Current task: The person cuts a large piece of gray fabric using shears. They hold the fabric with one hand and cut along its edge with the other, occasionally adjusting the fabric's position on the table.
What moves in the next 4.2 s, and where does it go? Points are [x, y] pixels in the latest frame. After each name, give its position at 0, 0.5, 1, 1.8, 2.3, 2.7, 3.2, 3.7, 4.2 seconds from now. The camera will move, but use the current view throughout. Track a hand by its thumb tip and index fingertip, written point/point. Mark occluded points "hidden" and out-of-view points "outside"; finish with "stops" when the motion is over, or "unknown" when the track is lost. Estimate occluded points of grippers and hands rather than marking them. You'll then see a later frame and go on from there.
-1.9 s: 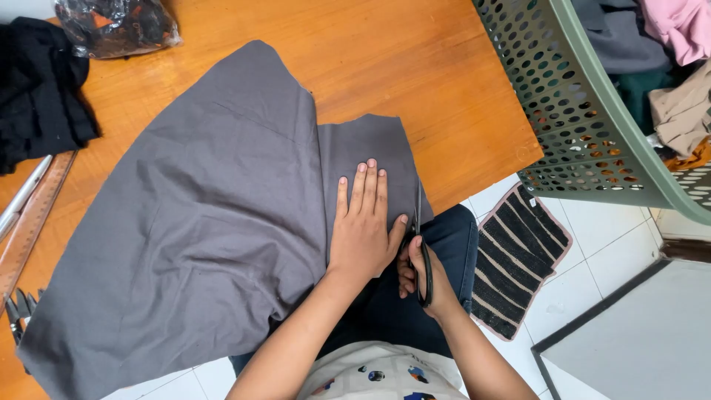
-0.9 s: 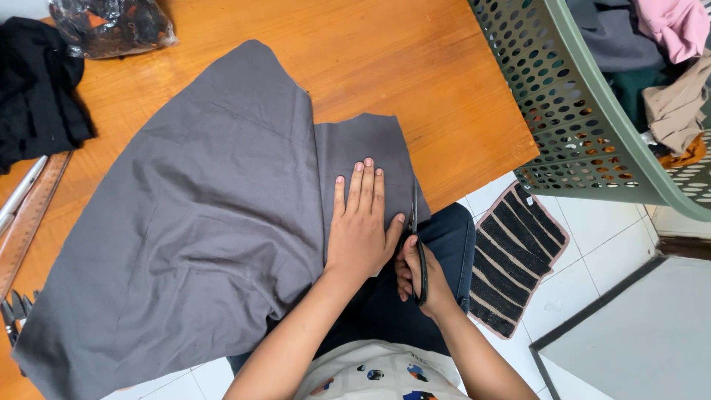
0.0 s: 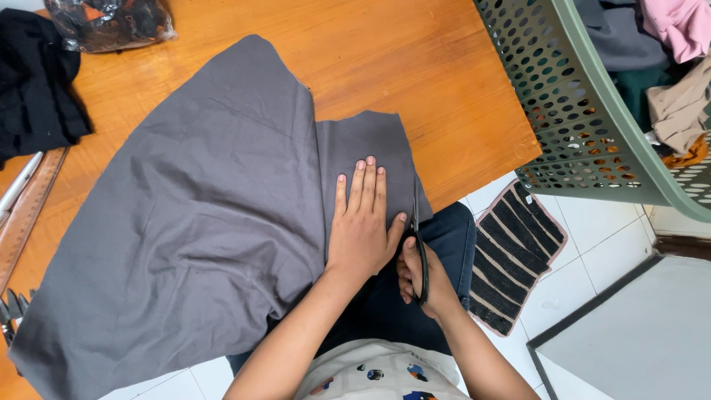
right hand: [409, 233]/[395, 259] [410, 232]/[395, 260] [410, 233]/[395, 259] [410, 233]/[394, 260] [409, 234]/[393, 260] [409, 234]/[394, 261] [408, 236]/[397, 265] [421, 231]/[400, 259] [418, 221]/[399, 250]

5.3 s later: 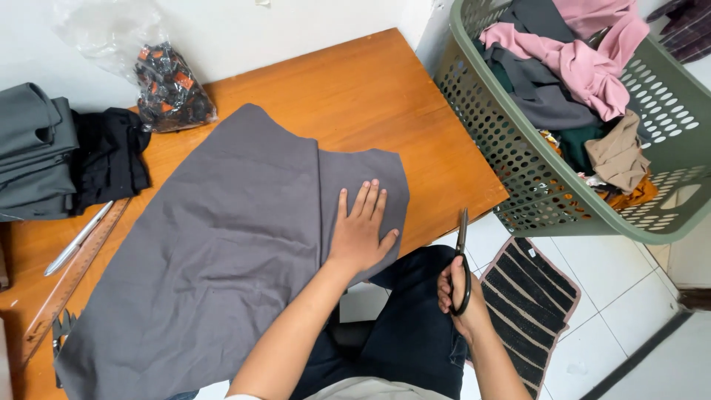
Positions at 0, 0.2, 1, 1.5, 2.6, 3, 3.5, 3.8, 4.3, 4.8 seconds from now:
large gray fabric piece: [228, 247] [235, 237] [260, 237] [325, 208] [322, 186] [317, 184] [307, 181] [300, 182] [294, 187] [282, 225]
black-handled shears: [461, 261] [457, 270] [395, 154] [465, 211] [422, 149] [438, 144] [454, 158] [449, 155] [449, 157] [458, 207]
left hand: [397, 229]/[385, 189] [407, 200]/[400, 162] [256, 307]/[212, 284] [275, 251]/[253, 210] [238, 240]/[203, 205] [231, 237]/[190, 201] [209, 233]/[177, 202] [192, 232]/[181, 211] [211, 251]/[183, 221] [199, 330]/[165, 292]
right hand: [457, 255]/[444, 276] [443, 268]/[442, 289] [385, 175]/[403, 149] [457, 222]/[483, 192] [412, 164]/[430, 153] [426, 154]/[439, 150] [443, 167]/[458, 161] [441, 168]/[456, 162] [440, 168]/[455, 162] [447, 214]/[463, 212]

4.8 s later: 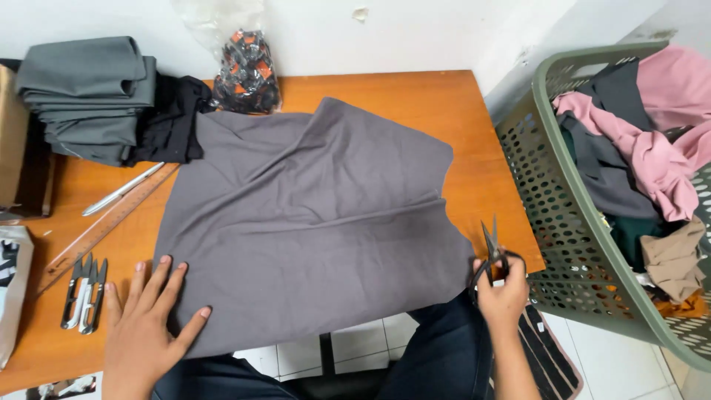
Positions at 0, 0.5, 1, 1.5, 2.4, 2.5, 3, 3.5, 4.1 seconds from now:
large gray fabric piece: [313, 228] [311, 228] [319, 199] [315, 207] [323, 220] [327, 225] stops
black-handled shears: [493, 258] [487, 284] [478, 286] [482, 317] [452, 375] [448, 373] [438, 363] [440, 367] [434, 354]
left hand: [206, 312]/[184, 264] [344, 207]/[340, 180] [351, 152]/[347, 111] [412, 314]/[406, 326] [410, 309]/[411, 307] [416, 308]/[422, 312] [425, 313]/[423, 313] [430, 316]/[426, 310] [427, 310]/[421, 313]
right hand: [480, 262]/[497, 264] [465, 276]/[476, 297] [460, 277]/[467, 292] [463, 320]/[456, 315] [469, 386]/[435, 393] [463, 387]/[430, 391] [440, 370]/[421, 375] [434, 377]/[426, 379] [430, 364]/[423, 367]

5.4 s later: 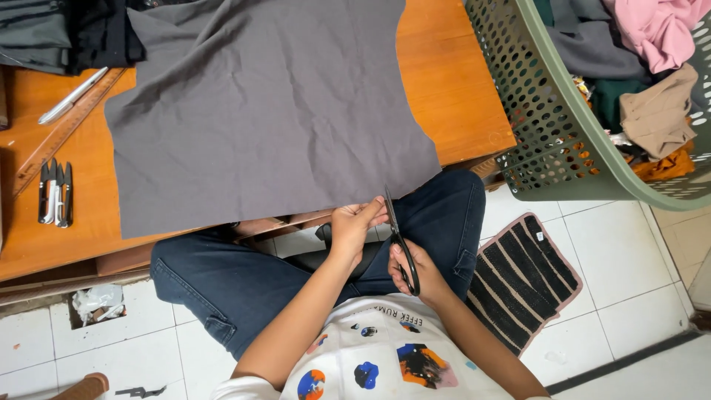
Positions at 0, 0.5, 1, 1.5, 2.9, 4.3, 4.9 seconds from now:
left hand: [384, 197]/[382, 204] [386, 206]/[385, 211] [386, 206]/[385, 212] [385, 207]/[384, 213] [390, 212]/[385, 220] stops

